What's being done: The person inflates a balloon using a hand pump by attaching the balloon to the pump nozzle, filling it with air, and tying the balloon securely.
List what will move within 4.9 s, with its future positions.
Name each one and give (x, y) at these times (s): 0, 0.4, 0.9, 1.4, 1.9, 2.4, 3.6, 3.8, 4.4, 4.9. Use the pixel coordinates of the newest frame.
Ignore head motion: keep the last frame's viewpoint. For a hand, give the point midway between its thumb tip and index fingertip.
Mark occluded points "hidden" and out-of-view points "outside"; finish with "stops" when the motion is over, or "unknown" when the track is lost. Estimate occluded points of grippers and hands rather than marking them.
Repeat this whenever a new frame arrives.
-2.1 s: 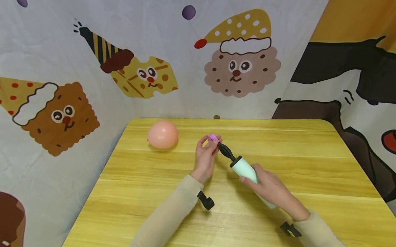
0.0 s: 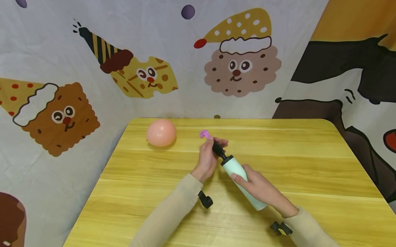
mint green hand pump: (236, 172) (237, 170) (237, 170) (235, 169) (233, 169) (231, 169) (231, 170) (229, 168) (222, 164) (227, 170)
purple-pink balloon: (205, 134) (207, 131) (205, 132) (204, 130) (202, 130) (200, 131) (192, 122) (192, 122) (192, 128) (180, 112)
left hand: (217, 139) (214, 131) (215, 134) (213, 130) (208, 132) (209, 133) (204, 130) (206, 131) (205, 132) (195, 124)
right hand: (236, 173) (237, 171) (236, 170) (235, 170) (232, 169) (229, 170) (235, 179) (233, 175) (225, 171) (234, 180)

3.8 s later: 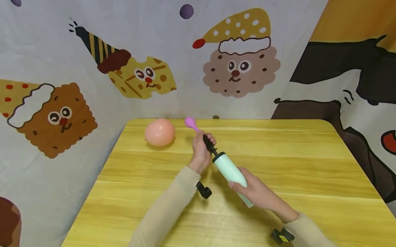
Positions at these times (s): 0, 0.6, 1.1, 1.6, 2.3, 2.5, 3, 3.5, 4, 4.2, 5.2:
mint green hand pump: (228, 169) (221, 166) (226, 171) (227, 169) (222, 166) (224, 169) (219, 166) (216, 165) (223, 170) (220, 167) (224, 173)
purple-pink balloon: (191, 123) (191, 129) (179, 112) (189, 121) (168, 114) (166, 114) (179, 122) (177, 120) (173, 118) (181, 120) (170, 117)
left hand: (205, 132) (204, 133) (194, 125) (204, 132) (185, 123) (182, 122) (197, 134) (192, 131) (191, 128) (198, 132) (187, 127)
right hand: (232, 177) (224, 173) (233, 181) (230, 174) (229, 175) (233, 178) (223, 171) (221, 171) (229, 177) (225, 172) (232, 181)

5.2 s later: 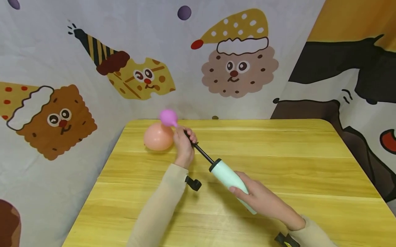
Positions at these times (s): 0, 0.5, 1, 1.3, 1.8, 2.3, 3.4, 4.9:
mint green hand pump: (223, 173) (215, 166) (220, 171) (223, 175) (217, 167) (217, 170) (213, 165) (228, 176)
purple-pink balloon: (169, 118) (179, 124) (164, 117) (168, 118) (179, 123) (168, 120) (177, 122) (167, 116)
left hand: (186, 128) (194, 134) (182, 127) (183, 128) (195, 134) (184, 129) (193, 134) (185, 128)
right hand: (231, 181) (219, 171) (229, 180) (231, 183) (221, 171) (225, 175) (219, 170) (239, 184)

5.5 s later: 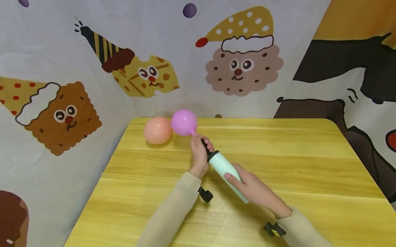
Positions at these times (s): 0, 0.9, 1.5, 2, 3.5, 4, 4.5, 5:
mint green hand pump: (223, 167) (230, 174) (220, 166) (225, 171) (221, 169) (224, 172) (219, 166) (229, 175)
purple-pink balloon: (184, 123) (173, 114) (182, 121) (166, 113) (169, 112) (171, 112) (180, 118) (166, 112)
left hand: (203, 136) (191, 126) (200, 135) (186, 125) (189, 125) (192, 127) (199, 133) (186, 126)
right hand: (227, 171) (241, 181) (224, 169) (237, 179) (227, 179) (229, 182) (222, 174) (237, 186)

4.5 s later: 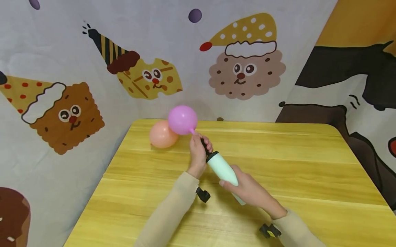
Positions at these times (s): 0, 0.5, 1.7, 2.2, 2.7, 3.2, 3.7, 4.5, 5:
mint green hand pump: (221, 168) (230, 178) (218, 167) (226, 177) (220, 169) (219, 166) (227, 174) (218, 166) (226, 178)
purple-pink balloon: (183, 120) (169, 114) (177, 116) (165, 113) (179, 116) (179, 113) (169, 110) (179, 115) (162, 112)
left hand: (201, 135) (188, 128) (195, 131) (186, 127) (200, 133) (197, 129) (190, 125) (197, 131) (186, 128)
right hand: (223, 176) (239, 189) (223, 176) (235, 190) (224, 178) (224, 174) (236, 187) (223, 175) (235, 190)

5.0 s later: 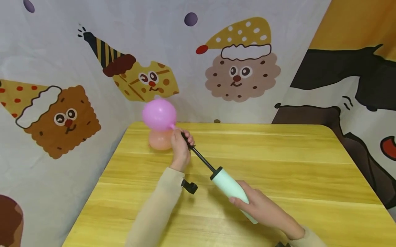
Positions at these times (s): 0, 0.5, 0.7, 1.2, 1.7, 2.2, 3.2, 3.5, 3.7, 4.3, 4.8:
mint green hand pump: (223, 180) (217, 170) (215, 168) (222, 178) (220, 179) (216, 169) (219, 176) (216, 170) (215, 167) (224, 177) (218, 173)
purple-pink balloon: (159, 115) (176, 120) (176, 120) (160, 114) (160, 115) (178, 120) (163, 118) (171, 117) (176, 118) (161, 113) (170, 117)
left hand: (182, 130) (197, 136) (196, 136) (180, 129) (183, 130) (197, 136) (185, 133) (193, 134) (196, 135) (181, 129) (191, 134)
right hand: (232, 191) (221, 176) (219, 175) (232, 190) (228, 189) (220, 176) (225, 184) (221, 177) (219, 173) (233, 187) (223, 180)

